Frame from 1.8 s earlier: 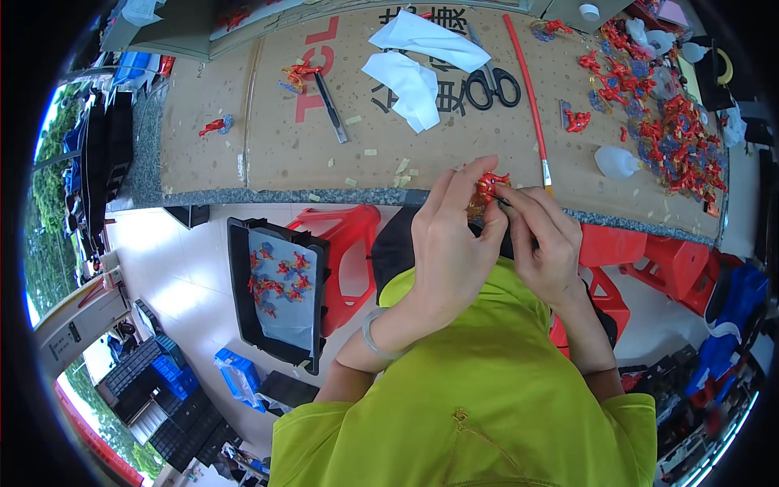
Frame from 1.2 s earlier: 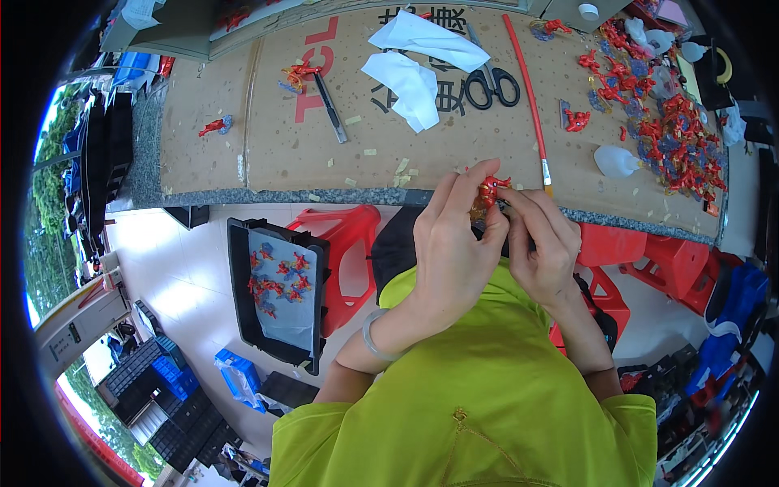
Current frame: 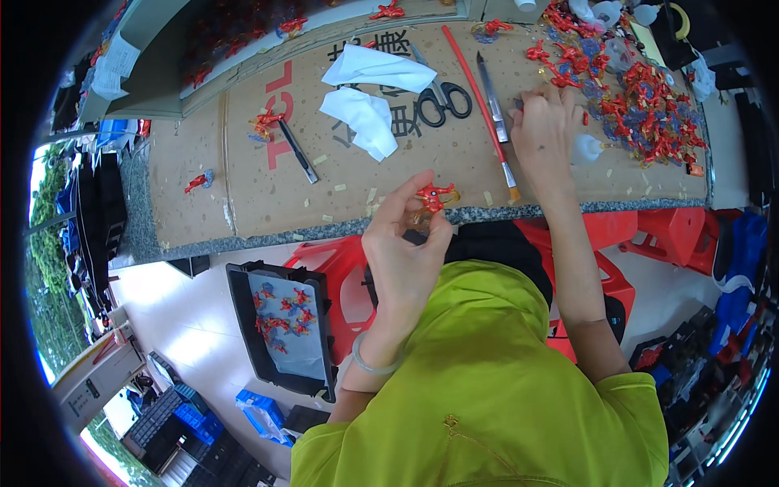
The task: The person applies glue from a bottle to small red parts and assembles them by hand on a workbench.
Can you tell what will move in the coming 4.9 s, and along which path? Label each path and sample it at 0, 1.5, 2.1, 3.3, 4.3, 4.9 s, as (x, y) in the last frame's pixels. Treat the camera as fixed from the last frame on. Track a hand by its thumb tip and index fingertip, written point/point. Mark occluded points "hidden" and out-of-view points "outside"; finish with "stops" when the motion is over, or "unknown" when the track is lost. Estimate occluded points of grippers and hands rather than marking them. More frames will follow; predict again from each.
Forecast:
red figurine with amber and blue base: (431, 200) (458, 200) (474, 196) (466, 212) (467, 221) (472, 205)
small red triangular piece: hidden (524, 156) hidden (474, 218) hidden (476, 214)
left hand: (439, 217)/(427, 176) (460, 215)/(457, 175) (473, 217)/(473, 177) (475, 227)/(469, 187) (472, 236)/(469, 192) (475, 224)/(474, 180)
right hand: (527, 111)/(524, 89) (530, 163)/(532, 152) (477, 209)/(479, 198) (485, 218)/(485, 208) (487, 216)/(486, 205) (490, 214)/(490, 202)

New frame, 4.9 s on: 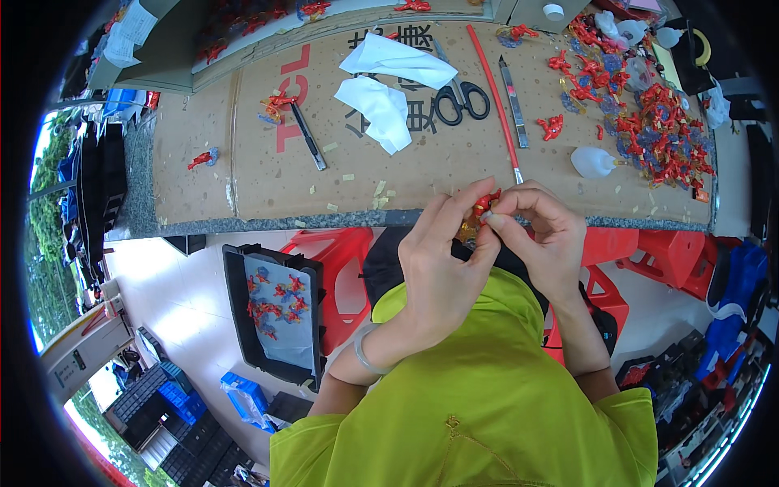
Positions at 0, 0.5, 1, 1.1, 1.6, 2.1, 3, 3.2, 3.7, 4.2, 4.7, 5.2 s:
red figurine with amber and blue base: (482, 208) (487, 210) (482, 203) (482, 203) (502, 201) (463, 194) (456, 184) (459, 190) (500, 164) (511, 177) (518, 188) (524, 204)
small red triangular piece: (484, 218) (488, 217) (530, 163) (528, 162) (534, 166) stops
left hand: (482, 228)/(486, 184) (483, 230)/(487, 185) (485, 225)/(479, 175) (485, 224)/(479, 174) (491, 222)/(492, 172) (461, 212)/(459, 164) (457, 200)/(451, 156) (456, 206)/(451, 163) (504, 185)/(484, 134) (505, 194)/(501, 161) (507, 208)/(508, 177) (525, 225)/(514, 185)
right hand: (499, 219)/(500, 207) (501, 219)/(505, 211) (539, 168)/(541, 163) (538, 168)/(541, 162) (677, 200)/(681, 194) (717, 86)/(714, 89) (710, 80)/(711, 81) (703, 80)/(704, 85) (726, 127)/(734, 102) (524, 185)/(546, 144) (525, 192)/(543, 156) (546, 220)/(547, 206)

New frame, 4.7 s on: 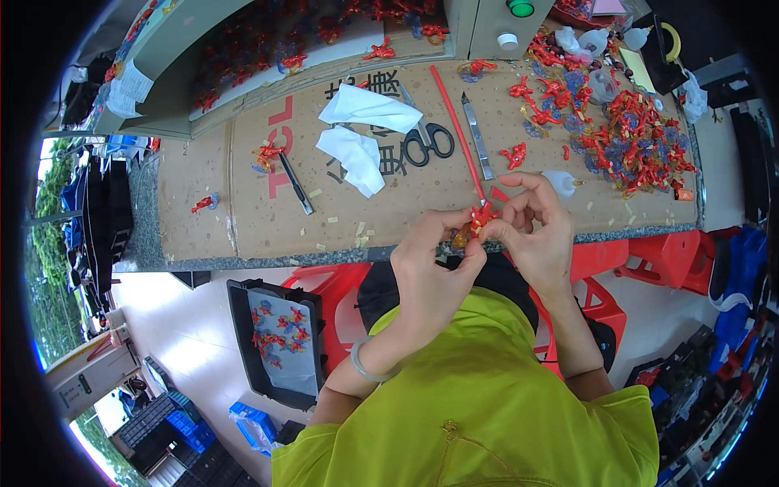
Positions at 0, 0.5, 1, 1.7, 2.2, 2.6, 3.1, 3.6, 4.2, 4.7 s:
red figurine with amber and blue base: (478, 220) (483, 234) (655, 215) hidden hidden hidden hidden hidden hidden hidden
red figurine with amber swirl and blue base: hidden hidden hidden hidden hidden (271, 44) (438, 228) (423, 216) (286, 251) (317, 237)
small translucent amber plastic part: hidden hidden hidden hidden hidden hidden hidden hidden (316, 181) (227, 168)
left hand: (470, 239)/(466, 212) (487, 254)/(473, 218) (471, 231)/(457, 187) (291, 37)/(282, 31) outside (262, 45)/(269, 36) (433, 248)/(437, 215) (423, 236)/(417, 213) (292, 266)/(288, 249) (319, 254)/(316, 232)
right hand: (487, 223)/(502, 187) (506, 247)/(506, 234) (655, 224)/(652, 221) (667, 226)/(680, 222) (665, 278)/(684, 269) (595, 278)/(606, 272) (456, 222)/(449, 206) (459, 200)/(459, 193) (285, 175)/(292, 170) (333, 201)/(323, 194)

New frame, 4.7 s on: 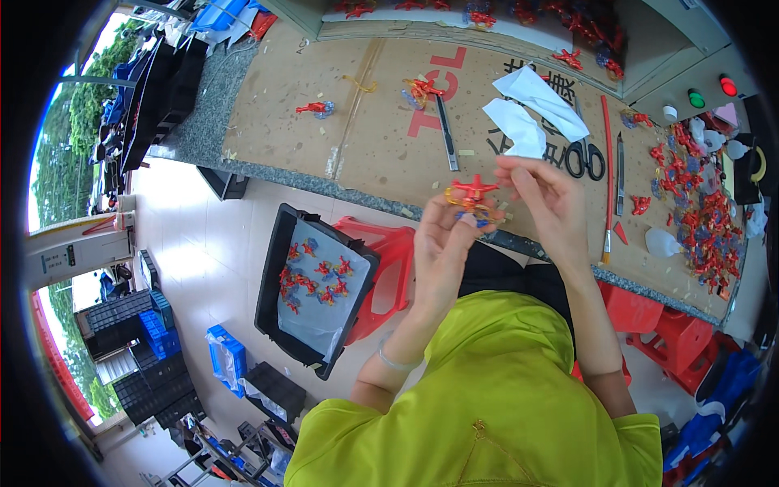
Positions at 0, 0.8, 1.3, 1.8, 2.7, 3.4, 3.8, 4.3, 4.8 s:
red figurine with amber swirl and blue base: (473, 197) (584, 254) (582, 257) (582, 258) (589, 256) (566, 221) (569, 234) (569, 230) (574, 237)
left hand: (471, 215)/(471, 192) (576, 267)/(575, 234) (571, 270)/(576, 236) (573, 272)/(577, 238) (563, 260)/(578, 237) (563, 237)/(548, 200) (561, 238)/(552, 200) (564, 247)/(550, 198) (561, 244)/(552, 215)
right hand: (518, 171)/(502, 159) (597, 238)/(588, 237) (594, 242)/(584, 244) (592, 242)/(582, 247) (598, 258)/(596, 227) (585, 232)/(595, 228) (595, 236)/(591, 229) (595, 230)/(590, 226) (601, 238)/(597, 232)

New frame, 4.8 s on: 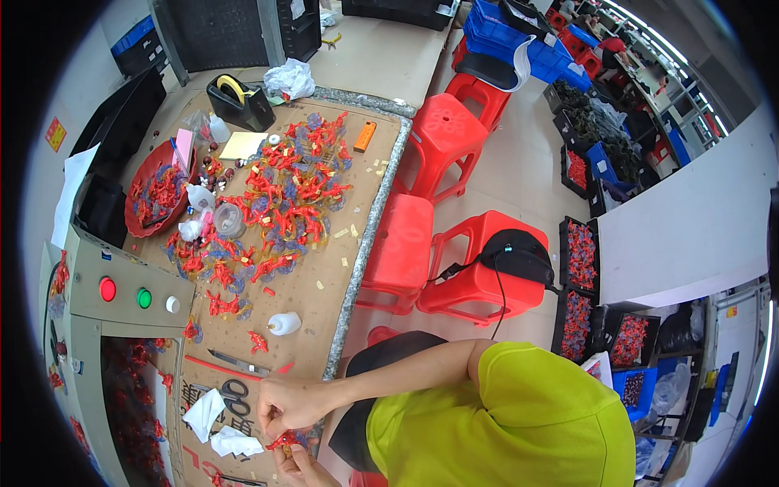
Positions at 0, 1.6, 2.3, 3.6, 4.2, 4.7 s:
left hand: (297, 446)/(282, 435) (308, 444)/(271, 439) (294, 449)/(273, 430) (303, 441)/(271, 444) (285, 445)/(264, 429) (301, 439)/(265, 441)
right hand: (276, 437)/(274, 437) (282, 422)/(286, 427) (279, 430)/(278, 428) (286, 430)/(286, 426) (277, 424)/(268, 422) (271, 425)/(279, 426)

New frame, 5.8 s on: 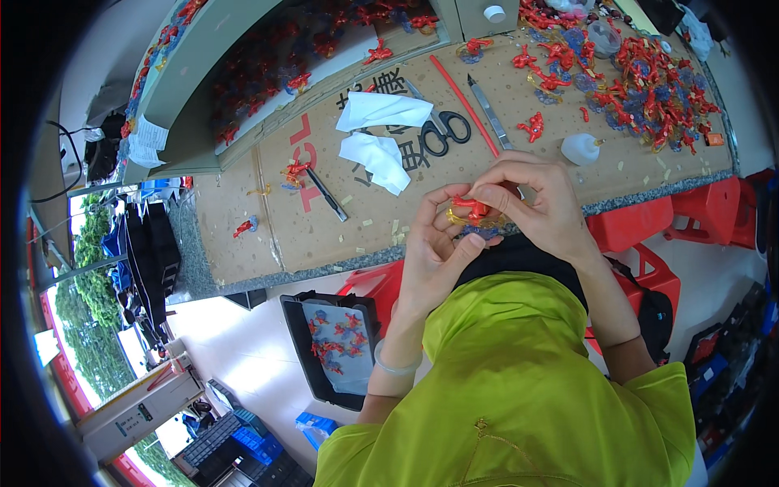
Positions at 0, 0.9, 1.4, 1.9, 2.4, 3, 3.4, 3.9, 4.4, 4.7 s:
white plastic glue bottle: (581, 149) (580, 152) (550, 240) (546, 238) (539, 246) (607, 158) (594, 151) stops
left hand: (487, 235)/(476, 192) (473, 221)/(474, 189) (470, 215)/(465, 184) (472, 220)/(464, 187) (472, 217)/(465, 187) (469, 220)/(476, 192) (479, 223)/(490, 199) (487, 226)/(490, 199) (480, 223)/(473, 198) (477, 223)/(470, 198)
right hand: (480, 199)/(481, 196) (567, 164)/(579, 135) (540, 256)/(555, 222) (535, 253)/(550, 219) (531, 257)/(548, 225) (603, 169)/(607, 145) (586, 156)/(597, 136) (654, 248)/(673, 226) unknown

